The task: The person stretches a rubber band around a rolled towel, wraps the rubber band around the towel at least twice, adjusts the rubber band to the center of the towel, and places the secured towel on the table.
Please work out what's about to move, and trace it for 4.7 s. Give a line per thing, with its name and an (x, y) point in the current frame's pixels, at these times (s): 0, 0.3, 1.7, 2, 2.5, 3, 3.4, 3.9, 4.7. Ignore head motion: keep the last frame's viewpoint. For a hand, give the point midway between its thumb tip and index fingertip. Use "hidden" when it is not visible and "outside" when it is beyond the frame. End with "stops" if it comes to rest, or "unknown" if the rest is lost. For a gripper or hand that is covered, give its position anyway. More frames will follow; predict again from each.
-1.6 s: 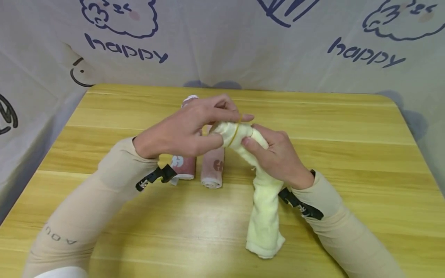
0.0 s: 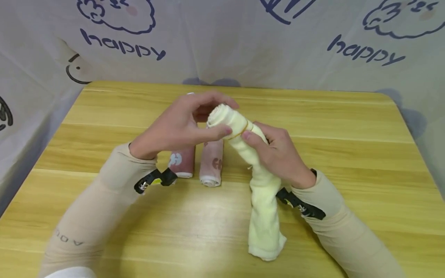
rolled pale yellow towel: (264, 184) (254, 179) (237, 187) (238, 186) (236, 184) (229, 173) (227, 166) (223, 157) (217, 156)
orange rubber band: (241, 130) (239, 127) (227, 143) (229, 144) (227, 150) (227, 157) (226, 161) (222, 168) (215, 173)
left hand: (233, 122) (234, 109) (233, 117) (233, 113) (225, 102) (214, 91) (203, 84) (189, 77) (185, 77)
right hand: (240, 136) (241, 130) (233, 145) (236, 151) (235, 159) (236, 167) (234, 171) (231, 178) (228, 185)

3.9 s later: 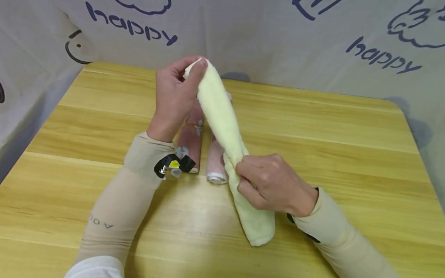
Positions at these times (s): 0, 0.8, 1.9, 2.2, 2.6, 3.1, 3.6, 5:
rolled pale yellow towel: (235, 154) (228, 153) (243, 157) (242, 157) (244, 155) (249, 149) (249, 146) (248, 133)
orange rubber band: (235, 166) (228, 171) (245, 159) (244, 160) (245, 159) (250, 154) (249, 149) (249, 126)
left hand: (206, 66) (201, 65) (220, 77) (219, 74) (226, 76) (237, 62) (247, 53) (253, 65)
right hand: (244, 177) (241, 185) (249, 160) (248, 160) (249, 159) (238, 144) (238, 140) (242, 148)

